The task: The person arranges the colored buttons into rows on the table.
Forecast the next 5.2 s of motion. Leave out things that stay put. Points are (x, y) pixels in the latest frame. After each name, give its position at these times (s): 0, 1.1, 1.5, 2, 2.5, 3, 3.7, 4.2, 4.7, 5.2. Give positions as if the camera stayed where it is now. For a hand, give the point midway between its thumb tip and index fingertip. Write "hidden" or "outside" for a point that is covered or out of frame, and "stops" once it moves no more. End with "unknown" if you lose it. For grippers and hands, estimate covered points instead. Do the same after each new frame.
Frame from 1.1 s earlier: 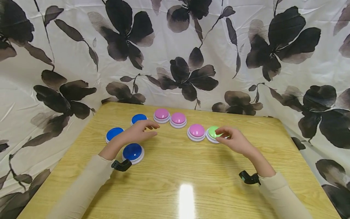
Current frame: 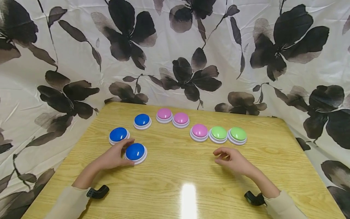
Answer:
blue button with white base: (136, 153) (158, 153) (170, 153) (177, 153) (177, 153) (176, 153) (182, 152) (201, 143) (220, 134) (239, 128)
left hand: (131, 150) (153, 152) (165, 153) (169, 151) (168, 152) (169, 152) (175, 151) (192, 142) (211, 134) (229, 127)
right hand: (209, 156) (208, 156) (204, 157) (193, 154) (178, 152) (174, 154) (180, 152) (196, 142) (215, 136) (232, 128)

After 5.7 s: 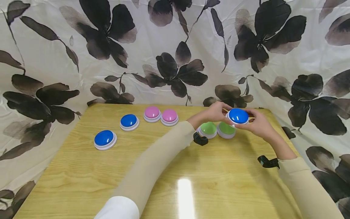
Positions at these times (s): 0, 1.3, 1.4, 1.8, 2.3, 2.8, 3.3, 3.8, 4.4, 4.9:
blue button with white base: (238, 117) (246, 124) (246, 125) (246, 126) (246, 128) (246, 129) stops
left hand: (227, 117) (236, 124) (237, 124) (236, 127) (236, 127) (235, 128) (235, 128) (235, 129) (235, 127) (218, 111)
right hand: (231, 118) (240, 124) (240, 125) (240, 127) (240, 127) (239, 129) (238, 130) (239, 130) (239, 129) (243, 118)

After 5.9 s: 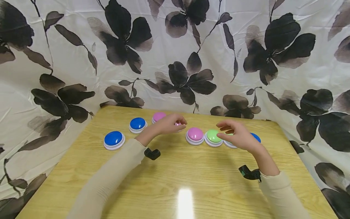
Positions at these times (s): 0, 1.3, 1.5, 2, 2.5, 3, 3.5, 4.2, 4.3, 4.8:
blue button with white base: (114, 140) (114, 140) (114, 140) (114, 140) (114, 140) (114, 140) (117, 141) (124, 142) (125, 142) (130, 144)
left hand: (181, 125) (117, 152) (109, 147) (107, 138) (108, 140) (109, 140) (111, 140) (118, 142) (119, 141) (124, 143)
right hand: (211, 130) (200, 155) (197, 153) (183, 149) (166, 149) (164, 148) (160, 146) (152, 146) (151, 146) (147, 145)

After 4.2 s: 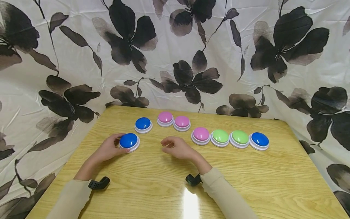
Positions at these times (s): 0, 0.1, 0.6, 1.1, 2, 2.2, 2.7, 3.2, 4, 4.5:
blue button with white base: (129, 142) (130, 142) (135, 143) (140, 145) (140, 145) (140, 146) (140, 145) (146, 144) (174, 143) (185, 145)
left hand: (124, 142) (125, 141) (130, 142) (134, 144) (133, 145) (134, 145) (133, 145) (139, 144) (166, 142) (177, 145)
right hand: (157, 146) (156, 146) (152, 145) (151, 144) (140, 145) (140, 146) (139, 146) (145, 143) (172, 144) (183, 146)

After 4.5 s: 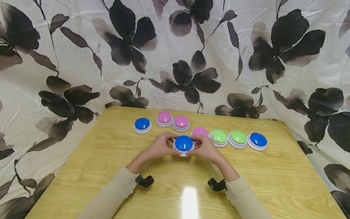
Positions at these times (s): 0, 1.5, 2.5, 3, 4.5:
blue button with white base: (184, 145) (200, 150) stops
left hand: (175, 145) (191, 150) (191, 152) (192, 152) (145, 124)
right hand: (182, 146) (198, 151) (198, 153) (198, 153) (204, 146)

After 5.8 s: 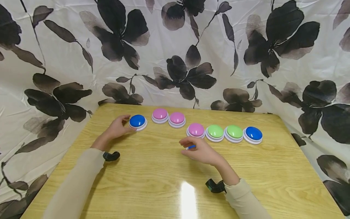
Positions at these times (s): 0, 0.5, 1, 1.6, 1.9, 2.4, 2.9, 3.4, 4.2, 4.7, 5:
blue button with white base: (138, 122) (137, 122) (137, 122) (139, 125) (140, 127) (141, 130) (144, 133) (145, 135) (147, 139) stops
left hand: (129, 122) (131, 122) (131, 123) (133, 126) (133, 128) (135, 131) (137, 134) (138, 135) (141, 140) stops
right hand: (175, 146) (167, 147) (164, 149) (160, 147) (156, 144) (153, 141) (151, 140) (149, 136) (147, 136) stops

